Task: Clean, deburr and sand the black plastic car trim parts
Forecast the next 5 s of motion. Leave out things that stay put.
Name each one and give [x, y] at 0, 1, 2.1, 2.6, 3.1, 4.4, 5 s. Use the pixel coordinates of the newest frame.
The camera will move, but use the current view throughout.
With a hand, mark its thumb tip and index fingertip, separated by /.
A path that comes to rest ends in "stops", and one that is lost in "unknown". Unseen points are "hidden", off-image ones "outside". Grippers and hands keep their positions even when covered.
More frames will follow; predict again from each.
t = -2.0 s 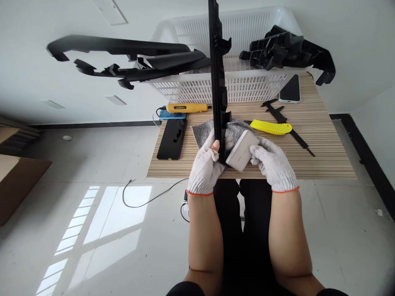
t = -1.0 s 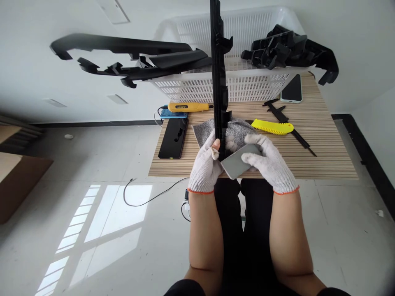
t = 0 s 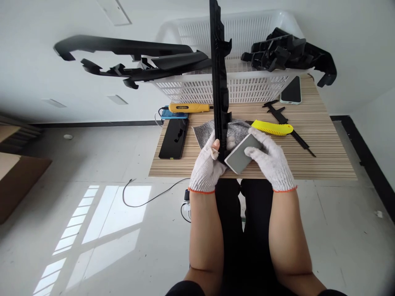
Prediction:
grey and white sanding block: [243, 154] [231, 184] [240, 190] [248, 177] [244, 155] [242, 162] [238, 172]
left hand: [221, 136]/[222, 125] [227, 137]/[228, 140] [236, 143]/[232, 146] unknown
right hand: [243, 153]/[243, 134] [223, 178]/[213, 152] [230, 182]/[219, 167] [241, 171]/[235, 151] [242, 155]/[242, 142] [243, 153]/[241, 139] [241, 156]/[240, 143]

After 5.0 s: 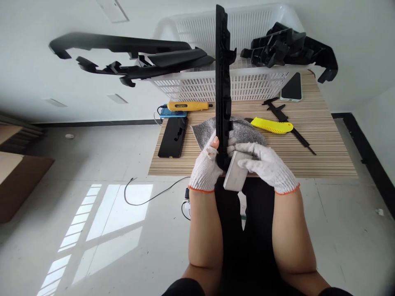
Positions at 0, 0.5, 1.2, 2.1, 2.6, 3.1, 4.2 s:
grey and white sanding block: [238, 170] [237, 166] [237, 169] [238, 161] [236, 162] [239, 161] hidden

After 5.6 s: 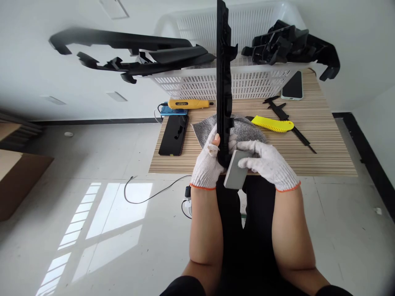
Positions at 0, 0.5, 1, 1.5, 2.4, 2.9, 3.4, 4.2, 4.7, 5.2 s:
grey and white sanding block: [238, 169] [240, 159] [236, 162] [238, 165] [241, 155] [242, 150] [236, 157] [241, 162] [239, 156] [241, 152]
right hand: [241, 154]/[241, 140] [243, 154]/[242, 140] [237, 156]/[239, 143] [240, 157]/[239, 144] [244, 147]/[245, 135] [247, 158]/[245, 140] [238, 154]/[241, 147] [243, 153]/[240, 138] [243, 151]/[244, 145] [248, 148]/[247, 142]

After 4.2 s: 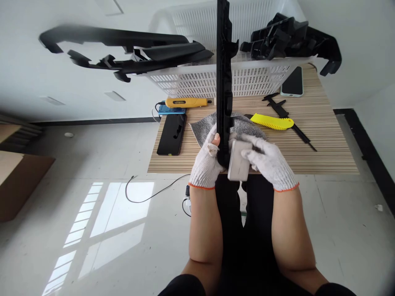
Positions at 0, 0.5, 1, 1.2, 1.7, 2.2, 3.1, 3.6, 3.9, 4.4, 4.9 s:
grey and white sanding block: [240, 160] [238, 155] [240, 151] [236, 166] [236, 164] [243, 137] [246, 142] [241, 155] [242, 155] [239, 157] [239, 164]
right hand: [242, 152]/[239, 137] [242, 150]/[243, 144] [247, 147]/[246, 140] [243, 151]/[242, 142] [245, 150]/[244, 134] [250, 143]/[250, 137] [250, 143]/[253, 129] [243, 150]/[242, 133] [240, 156]/[239, 138] [237, 160]/[235, 146] [238, 161]/[239, 148]

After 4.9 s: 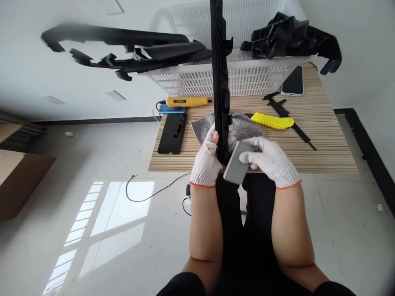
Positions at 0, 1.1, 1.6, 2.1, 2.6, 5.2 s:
long black plastic trim part: [220, 82] [220, 83] [230, 83] [238, 80] [220, 78] [214, 82]
grey and white sanding block: [238, 163] [246, 143] [243, 137] [227, 120] [209, 120] [219, 101]
left hand: [217, 129]/[221, 122] [216, 128]/[220, 122] [215, 130]/[217, 123] [200, 128]/[220, 123] [194, 125]/[223, 132] [208, 137]/[217, 132]
right hand: [238, 160]/[238, 147] [249, 138]/[261, 118] [251, 138]/[252, 127] [241, 102]/[236, 92] [215, 118]/[197, 87] [229, 92]/[232, 90]

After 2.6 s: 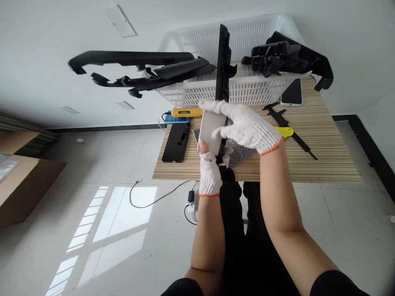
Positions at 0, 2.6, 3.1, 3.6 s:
grey and white sanding block: [212, 132] [222, 114] [219, 113] [218, 113]
left hand: [198, 136]/[225, 142] [211, 146]/[219, 142] stops
right hand: [218, 130]/[201, 103] [231, 106]/[233, 103] [232, 104]/[231, 103] [231, 105]/[231, 100]

